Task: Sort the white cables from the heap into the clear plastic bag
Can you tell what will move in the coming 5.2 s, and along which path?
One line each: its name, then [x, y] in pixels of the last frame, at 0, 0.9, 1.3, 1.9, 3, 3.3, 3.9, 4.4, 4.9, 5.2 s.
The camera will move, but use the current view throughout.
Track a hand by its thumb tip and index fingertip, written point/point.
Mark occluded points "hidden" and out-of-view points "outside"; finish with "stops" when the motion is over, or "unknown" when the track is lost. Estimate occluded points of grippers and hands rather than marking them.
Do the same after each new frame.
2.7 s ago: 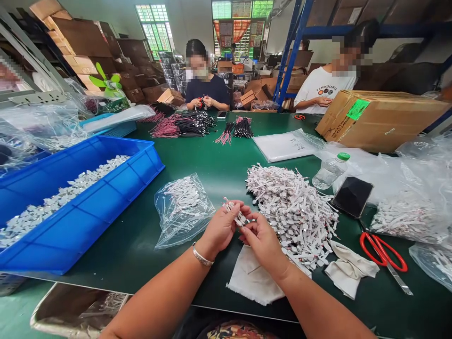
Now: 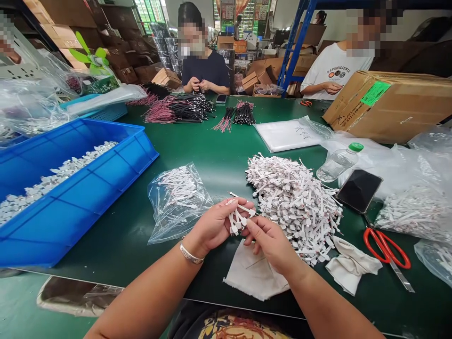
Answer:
left hand: [239, 202]/[245, 201] [239, 203]/[246, 201] [240, 204]/[247, 203] [242, 207]/[249, 210] [238, 206]/[246, 204] [238, 205]/[248, 205] [239, 205]/[243, 207] [239, 204]/[248, 207] [231, 198]/[236, 202] [231, 197]/[235, 202]
right hand: [247, 223]/[243, 230] [248, 223]/[246, 231] [243, 227]/[242, 232] [242, 229]/[244, 243] [239, 237]/[237, 243] [240, 233]/[238, 242] [237, 234]/[236, 243] [245, 227]/[242, 238] [241, 232]/[240, 241] [239, 235]/[236, 238]

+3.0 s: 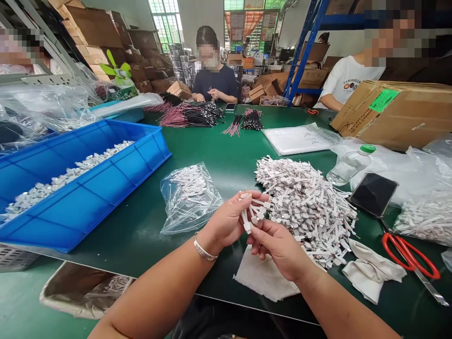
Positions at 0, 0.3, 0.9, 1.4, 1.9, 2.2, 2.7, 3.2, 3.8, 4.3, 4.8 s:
bunch of short white cables: [254, 214] [253, 213] [253, 215] [252, 215] [248, 209] [249, 208] [249, 208] [249, 208] [250, 209] [249, 208] [239, 197]
left hand: [251, 196]/[259, 195] [251, 195]/[261, 197] [252, 196]/[256, 199] [252, 195]/[261, 199] [244, 191]/[249, 194] [243, 190]/[248, 194] [244, 191]/[248, 194] [244, 191]/[249, 194] [245, 191]/[249, 195] [244, 190]/[249, 194] [232, 183]/[236, 186]
right hand: [252, 227]/[250, 235] [253, 224]/[250, 234] [250, 225]/[248, 235] [258, 218]/[254, 230] [254, 223]/[252, 234] [252, 226]/[247, 230] [250, 227]/[247, 229] [249, 227]/[247, 229] [250, 226]/[247, 229] [248, 228]/[246, 227] [248, 232]/[247, 228]

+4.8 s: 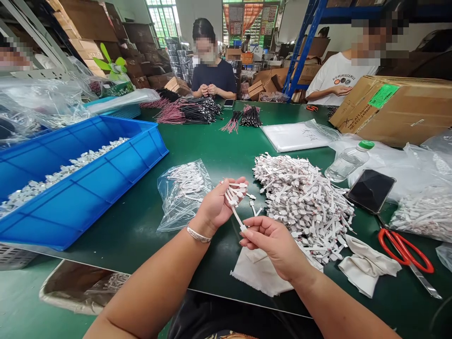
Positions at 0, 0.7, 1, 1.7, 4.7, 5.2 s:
bunch of short white cables: [236, 194] [241, 202] [240, 200] [240, 197] [236, 195] [236, 195]
single short white cable: [238, 218] [244, 215] [255, 209] [268, 197] hidden hidden
left hand: [229, 180]/[233, 183] [239, 187]/[242, 190] [238, 184]/[245, 187] [238, 182]/[242, 182] [234, 182]/[235, 183] [233, 183]/[236, 183]
right hand: [245, 229]/[244, 224] [250, 223]/[246, 216] [259, 214]/[256, 208] [275, 212]/[271, 204] unknown

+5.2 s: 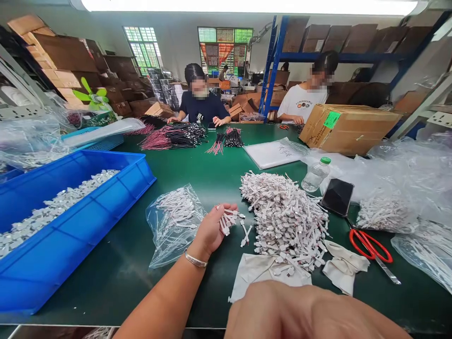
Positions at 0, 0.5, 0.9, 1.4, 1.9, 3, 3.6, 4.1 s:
bunch of short white cables: [228, 219] [227, 219] [234, 223] [241, 230] [242, 228] [242, 228] stops
left hand: [224, 207]/[227, 208] [223, 205]/[227, 206] [229, 208]/[236, 208] [240, 215]/[247, 213] [238, 214]/[246, 213] [237, 214]/[245, 212] stops

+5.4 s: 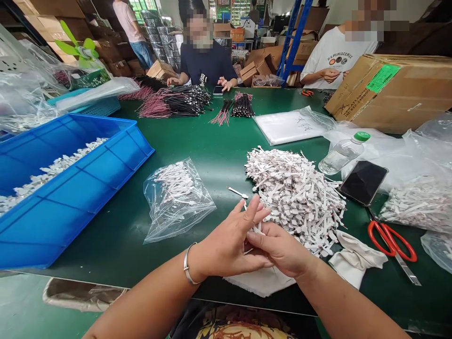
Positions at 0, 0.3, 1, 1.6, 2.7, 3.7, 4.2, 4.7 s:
bunch of short white cables: [257, 227] [249, 219] [247, 221] [245, 220] [241, 233] [247, 221] [248, 218] [248, 217]
left hand: [267, 263]/[268, 203] [229, 193]/[224, 178] [243, 206]/[245, 193] [235, 199]/[240, 191] [252, 216]/[249, 222] [244, 205]/[244, 209] [249, 213]/[246, 206] [247, 214]/[246, 200]
right hand: [248, 234]/[236, 240] [246, 225]/[236, 233] [241, 228]/[232, 235] [241, 228]/[233, 236] [235, 245]/[228, 254] [242, 227]/[233, 233] [243, 225]/[236, 234] [243, 226]/[238, 242]

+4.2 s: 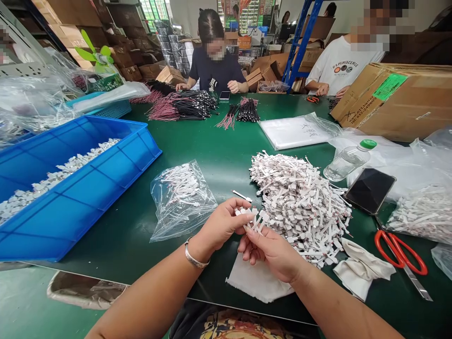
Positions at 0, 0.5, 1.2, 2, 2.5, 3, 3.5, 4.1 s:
bunch of short white cables: [253, 220] [253, 220] [253, 218] [252, 235] [253, 242] [252, 218] [265, 232] [268, 227]
left hand: [254, 216]/[251, 209] [252, 217]/[251, 202] [255, 215]/[248, 196] [235, 199]/[266, 225] [259, 239]/[268, 255] [259, 222]/[265, 232] [266, 247]/[271, 249] [260, 223]/[260, 235]
right hand: [248, 228]/[240, 236] [248, 228]/[242, 244] [248, 227]/[242, 243] [266, 227]/[253, 215] [259, 228]/[246, 217] [270, 215]/[264, 199] [267, 213]/[250, 218] [272, 208]/[258, 209]

